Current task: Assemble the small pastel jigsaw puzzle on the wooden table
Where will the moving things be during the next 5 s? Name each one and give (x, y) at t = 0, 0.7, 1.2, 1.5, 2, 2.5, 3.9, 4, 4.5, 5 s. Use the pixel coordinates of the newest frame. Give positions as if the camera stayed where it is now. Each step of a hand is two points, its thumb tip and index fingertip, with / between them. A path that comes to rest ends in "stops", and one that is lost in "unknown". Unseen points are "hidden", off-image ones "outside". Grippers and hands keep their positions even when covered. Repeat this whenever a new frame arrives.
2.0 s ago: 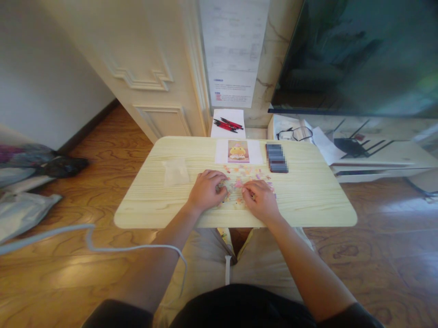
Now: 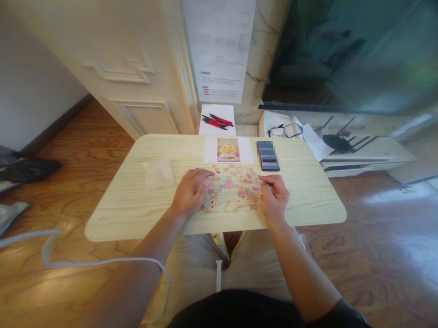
left hand: (208, 181)/(215, 177) (217, 188)/(220, 182) (217, 188)/(220, 182) (217, 189)/(220, 182) (218, 188)/(220, 183) (218, 189)/(220, 183) (216, 186)/(219, 181) (210, 181)/(214, 176) (200, 173)/(207, 168) (196, 172)/(203, 165)
right hand: (265, 183)/(259, 179) (266, 187)/(256, 184) (252, 195)/(246, 181) (251, 198)/(245, 186) (251, 194)/(246, 180) (254, 193)/(247, 183) stops

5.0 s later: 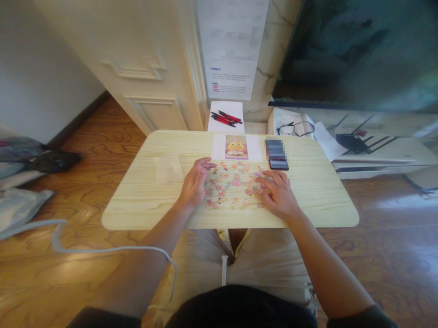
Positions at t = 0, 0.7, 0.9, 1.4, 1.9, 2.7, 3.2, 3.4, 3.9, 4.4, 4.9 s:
small pastel pink puzzle piece: hidden hidden hidden hidden (224, 163) (247, 179) (238, 187) stops
left hand: (204, 168)/(211, 161) (217, 176)/(222, 169) (223, 180)/(228, 173) (223, 181)/(228, 178) (220, 178)/(221, 185) (224, 190)/(228, 186) (224, 191)/(231, 185) (225, 192)/(232, 186) (225, 193)/(238, 183) stops
right hand: (262, 190)/(257, 180) (262, 190)/(257, 179) (261, 190)/(257, 179) (260, 191)/(256, 181) (223, 163)/(228, 163) (248, 180)/(247, 178) (242, 189)/(238, 190) (240, 190)/(237, 191) (242, 188)/(240, 188) (241, 188)/(239, 189) (248, 190)/(240, 188)

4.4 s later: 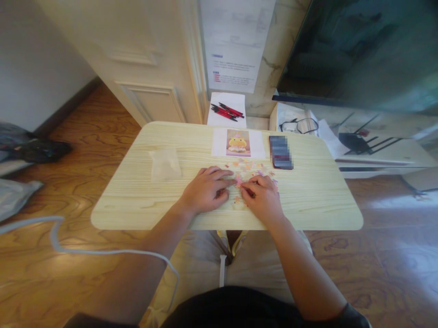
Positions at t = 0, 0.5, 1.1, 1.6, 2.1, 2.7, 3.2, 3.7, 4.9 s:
small pastel pink puzzle piece: (240, 185) (240, 185) (239, 185) (238, 185) (238, 184) (240, 185) (240, 185) (256, 182) (255, 165)
left hand: (227, 192)/(239, 183) (226, 192)/(239, 182) (227, 192)/(239, 183) (225, 194)/(241, 181) (225, 194)/(242, 183) (226, 194)/(242, 183) (225, 195)/(242, 183) (225, 194)/(242, 183) (213, 170)/(219, 168)
right hand: (243, 187)/(240, 188) (250, 189)/(241, 187) (246, 194)/(237, 189) (240, 197)/(234, 191) (241, 194)/(236, 190) (239, 187)/(245, 189) (239, 186)/(243, 190) (254, 183)/(257, 187) (256, 170)/(255, 166)

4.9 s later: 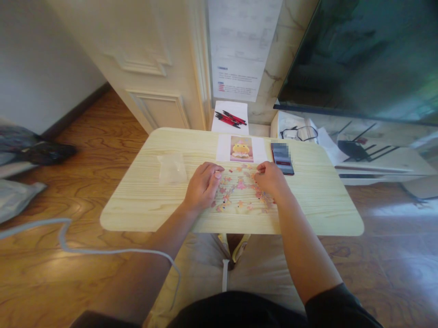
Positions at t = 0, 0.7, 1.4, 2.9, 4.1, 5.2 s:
small pastel pink puzzle piece: (258, 170) (249, 188) (244, 188) (243, 187) (244, 186) (257, 192)
left hand: (219, 174)/(225, 173) (232, 194)/(240, 183) (231, 193)/(243, 186) (232, 193)/(243, 187) (230, 196)/(245, 187) (226, 179)/(234, 176)
right hand: (259, 175)/(258, 171) (248, 189)/(251, 187) (248, 192)/(245, 192) (245, 191)/(243, 190) (245, 190)/(248, 187) (258, 193)/(261, 198)

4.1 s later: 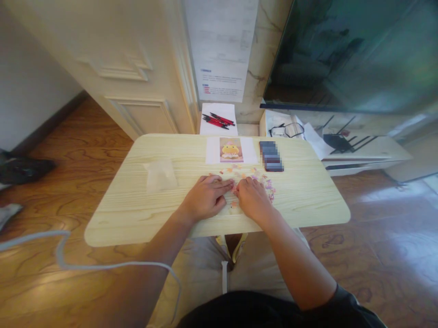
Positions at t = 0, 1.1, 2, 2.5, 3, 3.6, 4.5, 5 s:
small pastel pink puzzle piece: (235, 187) (249, 191) hidden hidden hidden hidden hidden hidden
left hand: (222, 198)/(236, 187) (216, 181)/(224, 177) (202, 171)/(207, 176) (188, 168)/(203, 174) (185, 167)/(201, 172) (194, 170)/(204, 177) (202, 201)/(205, 197) (207, 204)/(209, 199)
right hand: (237, 190)/(240, 188) (250, 192)/(253, 196) (209, 230)/(206, 212) (203, 236)/(202, 211) (207, 233)/(203, 212) (205, 233)/(203, 208) (207, 232)/(208, 209) (233, 221)/(231, 201)

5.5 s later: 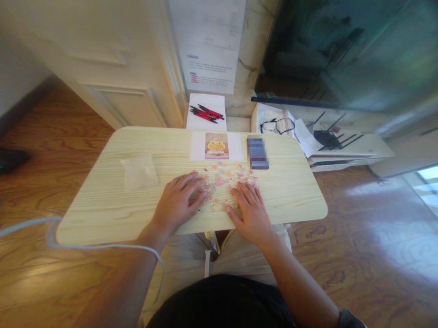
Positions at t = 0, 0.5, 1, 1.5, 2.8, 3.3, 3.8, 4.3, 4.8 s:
red and pink puzzle piece: (253, 197) (253, 197) (253, 197) (251, 193) (224, 198) stops
left hand: (204, 195)/(204, 182) (206, 198)/(206, 183) (206, 199)/(206, 184) (206, 198)/(206, 183) (204, 197)/(207, 189) stops
right hand: (230, 209)/(231, 190) (259, 189)/(253, 182) (262, 190)/(252, 183) (255, 201)/(250, 190) (228, 195)/(222, 196) (247, 201)/(235, 196) (241, 203)/(237, 189) (241, 199)/(236, 196) (242, 198)/(237, 196)

